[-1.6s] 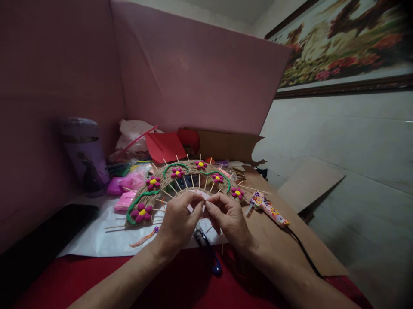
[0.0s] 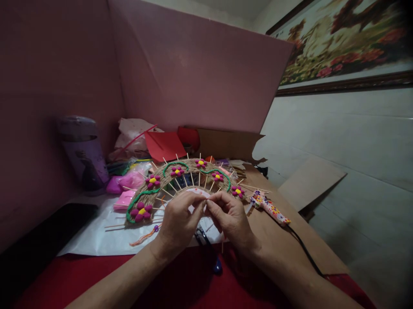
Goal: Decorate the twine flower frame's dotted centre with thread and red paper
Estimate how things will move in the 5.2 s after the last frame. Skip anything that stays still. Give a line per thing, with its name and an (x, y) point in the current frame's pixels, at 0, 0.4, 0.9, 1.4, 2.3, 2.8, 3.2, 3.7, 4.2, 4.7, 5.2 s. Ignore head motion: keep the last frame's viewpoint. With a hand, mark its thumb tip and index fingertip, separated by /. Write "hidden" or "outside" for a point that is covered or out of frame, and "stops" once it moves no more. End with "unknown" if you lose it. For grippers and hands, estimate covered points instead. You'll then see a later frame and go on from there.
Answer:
left hand: (204, 203)/(209, 202) (203, 201)/(206, 203) (206, 205)/(208, 207) (206, 207)/(211, 205) (252, 246)/(269, 239) (228, 189)/(237, 190) (214, 201)/(214, 199) (212, 204)/(209, 204) (204, 205)/(204, 209) (203, 207)/(201, 215) (204, 204)/(206, 210)

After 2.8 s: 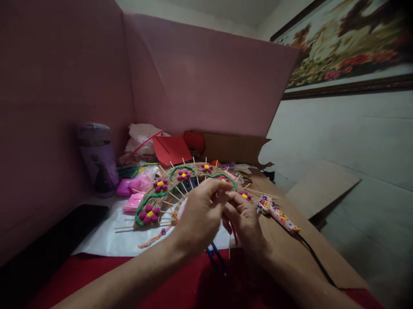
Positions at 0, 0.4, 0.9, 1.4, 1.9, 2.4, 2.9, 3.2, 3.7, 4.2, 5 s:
thin orange thread: hidden (217, 202) (217, 207) stops
left hand: (237, 194)/(246, 194) (223, 205)/(222, 202) (220, 207)/(217, 208) (212, 209)/(212, 212) (211, 211)/(209, 218) (212, 208)/(214, 213) (213, 209)/(217, 210) (211, 207)/(215, 210) (212, 209)/(216, 216) stops

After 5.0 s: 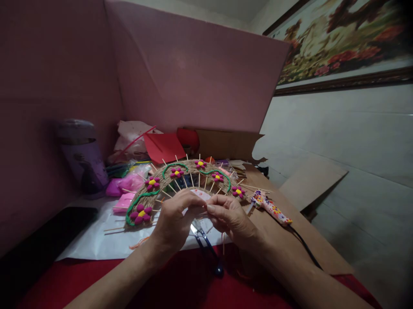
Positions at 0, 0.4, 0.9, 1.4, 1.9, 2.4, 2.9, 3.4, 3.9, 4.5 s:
left hand: (204, 206)/(208, 211) (207, 208)/(206, 208) (203, 206)/(205, 211) (204, 208)/(205, 209) (201, 205)/(205, 208) (203, 209)/(214, 203) (207, 203)/(208, 197) (208, 205)/(206, 205) (203, 205)/(206, 208) (204, 207)/(207, 213)

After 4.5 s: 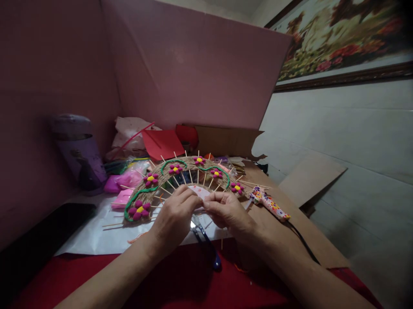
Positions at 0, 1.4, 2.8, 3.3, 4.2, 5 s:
right hand: (203, 204)/(210, 210) (205, 201)/(207, 206) (203, 203)/(207, 209) (203, 201)/(206, 206) (202, 203)/(205, 208) (203, 201)/(203, 203)

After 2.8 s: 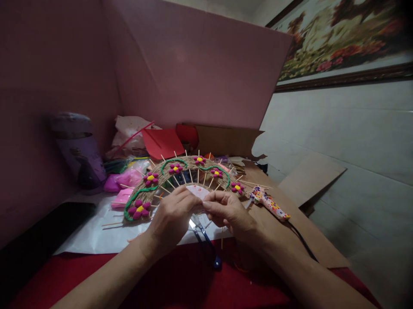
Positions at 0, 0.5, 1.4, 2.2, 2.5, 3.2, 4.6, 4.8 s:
thin orange thread: (203, 203) (203, 202) (203, 203) (202, 200) (202, 201) (202, 201) (208, 208) (210, 209)
left hand: (204, 203)/(206, 208) (202, 202)/(204, 205) (198, 203)/(200, 209) (200, 201)/(206, 200) (199, 202)/(203, 206) (200, 205)/(205, 207) (210, 207)/(207, 209) (211, 208)/(208, 211)
right hand: (204, 203)/(208, 209) (203, 201)/(206, 206) (202, 203)/(205, 208) (204, 201)/(204, 203) (202, 201)/(204, 206) (203, 201)/(205, 206) (213, 212)/(211, 211) (214, 213)/(213, 212)

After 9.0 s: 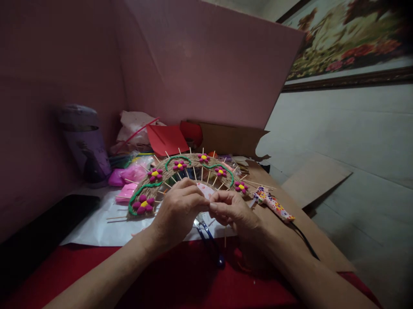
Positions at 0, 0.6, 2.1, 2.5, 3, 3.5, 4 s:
left hand: (211, 202)/(212, 209) (210, 203)/(213, 199) (212, 202)/(213, 201) (213, 201)/(210, 199) (210, 199)/(209, 205) stops

